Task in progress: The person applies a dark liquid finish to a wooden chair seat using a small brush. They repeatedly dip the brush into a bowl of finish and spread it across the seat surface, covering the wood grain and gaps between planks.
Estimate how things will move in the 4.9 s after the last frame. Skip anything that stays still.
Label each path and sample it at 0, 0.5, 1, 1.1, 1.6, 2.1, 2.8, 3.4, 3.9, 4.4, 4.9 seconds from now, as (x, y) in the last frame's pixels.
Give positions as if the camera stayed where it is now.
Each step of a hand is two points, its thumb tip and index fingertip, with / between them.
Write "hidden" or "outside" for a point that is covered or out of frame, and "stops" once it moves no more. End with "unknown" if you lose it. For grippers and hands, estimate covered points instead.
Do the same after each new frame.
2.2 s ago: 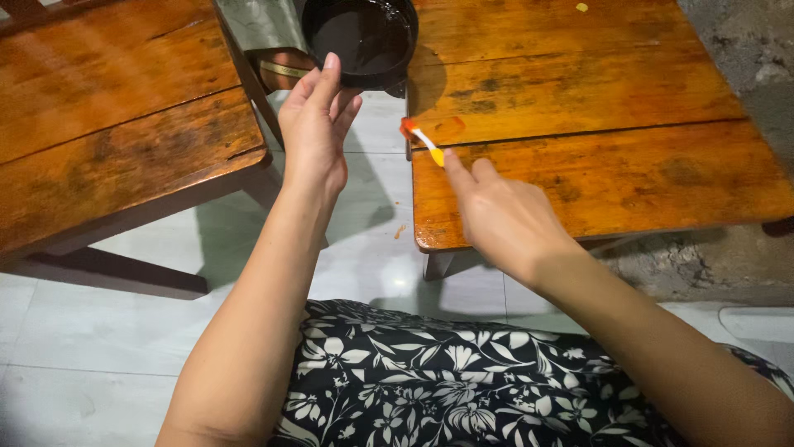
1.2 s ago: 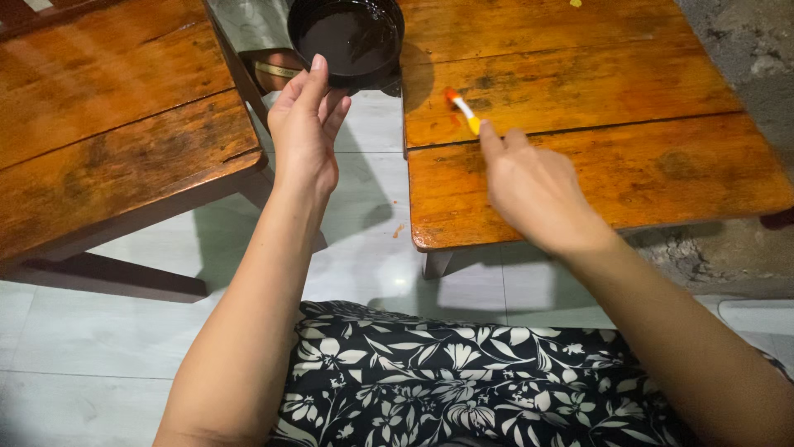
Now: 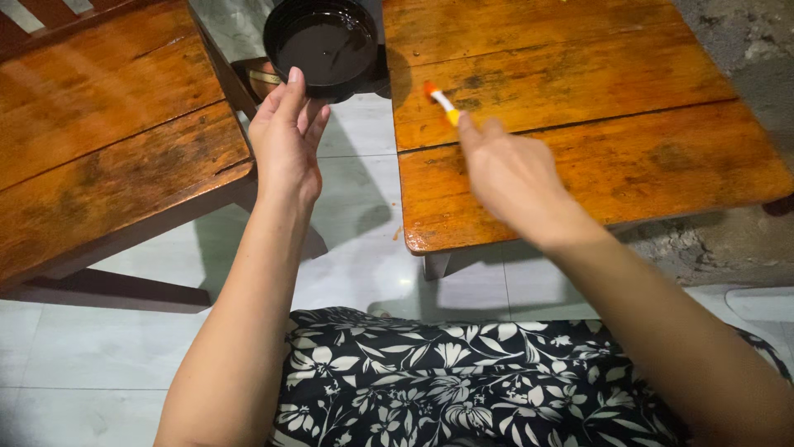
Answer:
round black bowl: (321, 45) (326, 44) (341, 44) (341, 45) (345, 44) (337, 43) (330, 42) (335, 44) (347, 46) (354, 45) (355, 45)
yellow and white toothbrush: (450, 112) (446, 147) (454, 159) (459, 160) (455, 162) (486, 131) (495, 112) (507, 125) (514, 146) (489, 163) (469, 159)
left hand: (293, 73)/(302, 84) (297, 71)/(306, 80) (313, 71)/(319, 83) (313, 72)/(321, 85) (317, 69)/(323, 81) (308, 70)/(317, 81) (302, 68)/(311, 84) (306, 70)/(316, 80) (320, 71)/(325, 88) (326, 72)/(330, 86) (325, 70)/(333, 79)
right hand: (482, 149)/(473, 114) (491, 194)/(472, 151) (499, 211)/(475, 158) (502, 212)/(483, 165) (496, 214)/(481, 167) (519, 179)/(505, 134) (525, 161)/(513, 113) (536, 176)/(523, 125) (541, 186)/(532, 153) (530, 218)/(512, 168) (509, 210)/(488, 158)

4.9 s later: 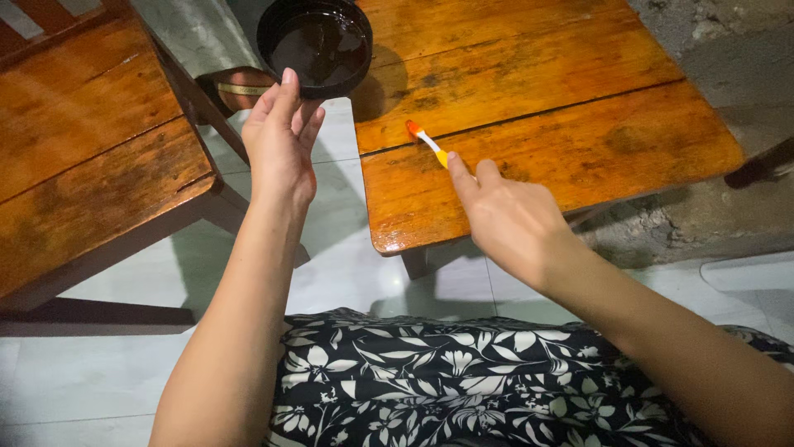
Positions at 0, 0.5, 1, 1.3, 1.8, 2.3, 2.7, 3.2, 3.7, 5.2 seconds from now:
round black bowl: (314, 46) (314, 48) (316, 51) (322, 49) (326, 48) (344, 45) (353, 48) (355, 47) (349, 46) (379, 42)
yellow and white toothbrush: (439, 153) (458, 124) (477, 103) (446, 117) (456, 131) (476, 138) (521, 139) (476, 141) (476, 121) (524, 113)
left hand: (286, 74)/(297, 82) (286, 76)/(295, 90) (287, 79)/(297, 89) (293, 80)/(302, 90) (298, 78)/(306, 87) (314, 75)/(321, 85) (322, 77)/(328, 89) (325, 77)/(330, 86) (320, 77)/(325, 89) (347, 73)/(355, 85)
right hand: (482, 200)/(458, 150) (500, 178)/(482, 127) (509, 149)/(498, 104) (481, 161)/(466, 121) (494, 179)/(478, 133) (511, 189)/(500, 147) (552, 189)/(540, 144) (511, 189)/(497, 142) (512, 173)/(500, 126) (571, 175)/(554, 130)

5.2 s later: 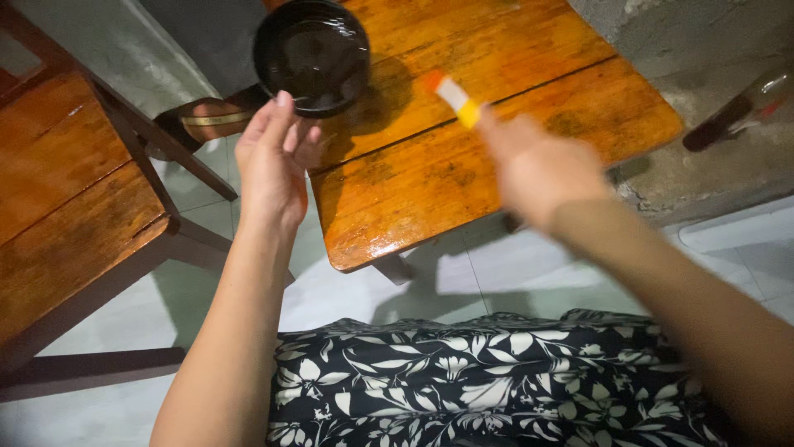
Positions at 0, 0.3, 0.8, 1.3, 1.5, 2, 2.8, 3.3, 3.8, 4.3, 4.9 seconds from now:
round black bowl: (311, 58) (384, 65) (414, 79) (367, 64) (316, 64) (292, 62) (305, 63) (315, 62) (323, 61) stops
yellow and white toothbrush: (465, 109) (501, 77) (484, 130) (464, 98) (458, 86) (460, 113) (492, 100) (493, 114) (468, 139) (455, 141) (519, 113)
left hand: (283, 92)/(295, 102) (338, 112)/(351, 103) (359, 120)/(372, 106) (324, 105)/(332, 107) (286, 94)/(294, 104) (263, 95)/(276, 101) (274, 95)/(286, 102) (283, 94)/(296, 104) (290, 94)/(301, 102) stops
right hand: (517, 163)/(497, 122) (560, 112)/(546, 90) (554, 142)/(528, 115) (511, 125)/(497, 109) (490, 117)/(478, 100) (491, 152)/(482, 121) (522, 138)/(511, 104) (525, 150)/(516, 117) (509, 186)/(495, 144) (501, 189)/(483, 148) (543, 154)/(553, 147)

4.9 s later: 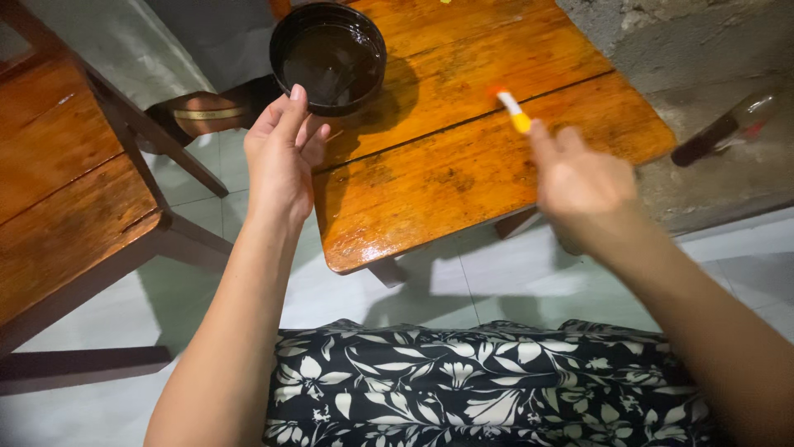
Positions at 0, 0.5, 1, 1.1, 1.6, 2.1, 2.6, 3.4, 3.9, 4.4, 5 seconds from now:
round black bowl: (328, 58) (334, 60) (327, 58) (321, 59) (323, 60) (332, 60) (338, 59) (348, 60) (351, 60) stops
yellow and white toothbrush: (519, 117) (527, 124) (458, 118) (474, 110) (481, 104) (545, 96) (526, 124) (566, 122) (558, 125) (554, 122) (495, 111)
left hand: (295, 88)/(303, 98) (302, 89)/(310, 97) (292, 90)/(302, 102) (288, 91)/(298, 104) (287, 92)/(297, 104) (296, 94)/(305, 102) (304, 91)/(310, 103) (311, 91)/(319, 103) (317, 91)/(325, 99) stops
right hand: (543, 157)/(551, 151) (558, 173)/(550, 135) (496, 168)/(479, 123) (509, 151)/(495, 114) (519, 148)/(502, 110) (572, 137)/(561, 100) (559, 167)/(549, 134) (592, 167)/(584, 124) (594, 176)/(583, 133) (585, 170)/(575, 129) (533, 160)/(515, 114)

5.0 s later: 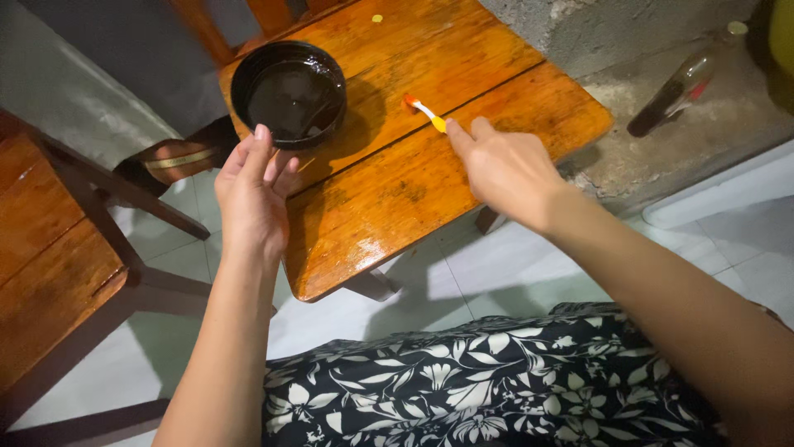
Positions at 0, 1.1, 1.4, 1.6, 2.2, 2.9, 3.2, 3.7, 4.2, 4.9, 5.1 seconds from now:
round black bowl: (289, 94) (286, 97) (289, 97) (293, 97) (313, 98) (369, 107) (360, 112) (338, 106) stops
yellow and white toothbrush: (435, 120) (529, 70) (478, 100) (513, 92) (483, 77) (445, 149) (448, 108) (515, 79) (499, 71) (513, 78) (512, 86)
left hand: (259, 132)/(269, 140) (257, 134)/(267, 144) (261, 132)/(270, 141) (263, 132)/(274, 140) (280, 129)/(292, 134) (326, 148)/(336, 132) (320, 147)/(331, 142) (298, 141)/(310, 143) stops
right hand: (480, 160)/(455, 120) (552, 98)/(544, 83) (513, 135)/(498, 108) (547, 131)/(534, 96) (513, 119)/(500, 84) (504, 155)/(480, 136) (497, 136)/(481, 133) (541, 100)/(546, 101) (534, 98)/(529, 97) (551, 105)/(546, 106) (544, 111)/(544, 109)

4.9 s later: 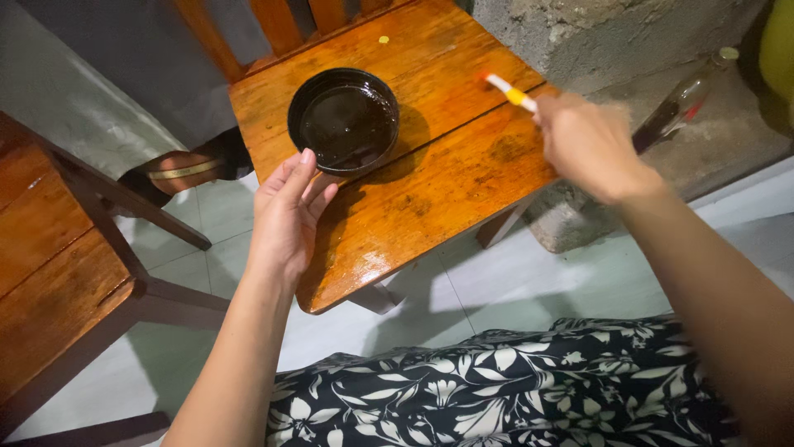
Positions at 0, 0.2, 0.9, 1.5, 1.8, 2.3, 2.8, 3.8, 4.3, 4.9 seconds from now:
round black bowl: (344, 120) (344, 119) (345, 119) (338, 121) (331, 121) (317, 118) (254, 124) (239, 128) (222, 126) (203, 134)
yellow and white toothbrush: (515, 96) (514, 103) (535, 105) (491, 101) (520, 86) (545, 64) (429, 124) (435, 117) (394, 138) (338, 156)
left hand: (305, 155)/(314, 160) (304, 154)/(313, 158) (305, 154)/(316, 157) (300, 155)/(308, 158) (294, 156)/(303, 158) (280, 155)/(291, 157) (224, 159)/(236, 162) (211, 163)/(224, 165) (195, 163)/(209, 169) (178, 171)/(193, 174)
right hand: (552, 122)/(547, 122) (545, 128)/(545, 125) (571, 135)/(568, 134) (527, 126)/(524, 120) (551, 114)/(546, 107) (577, 90)/(574, 88) (458, 143)/(462, 139) (465, 137)/(467, 136) (429, 163)/(428, 156) (378, 177)/(373, 163)

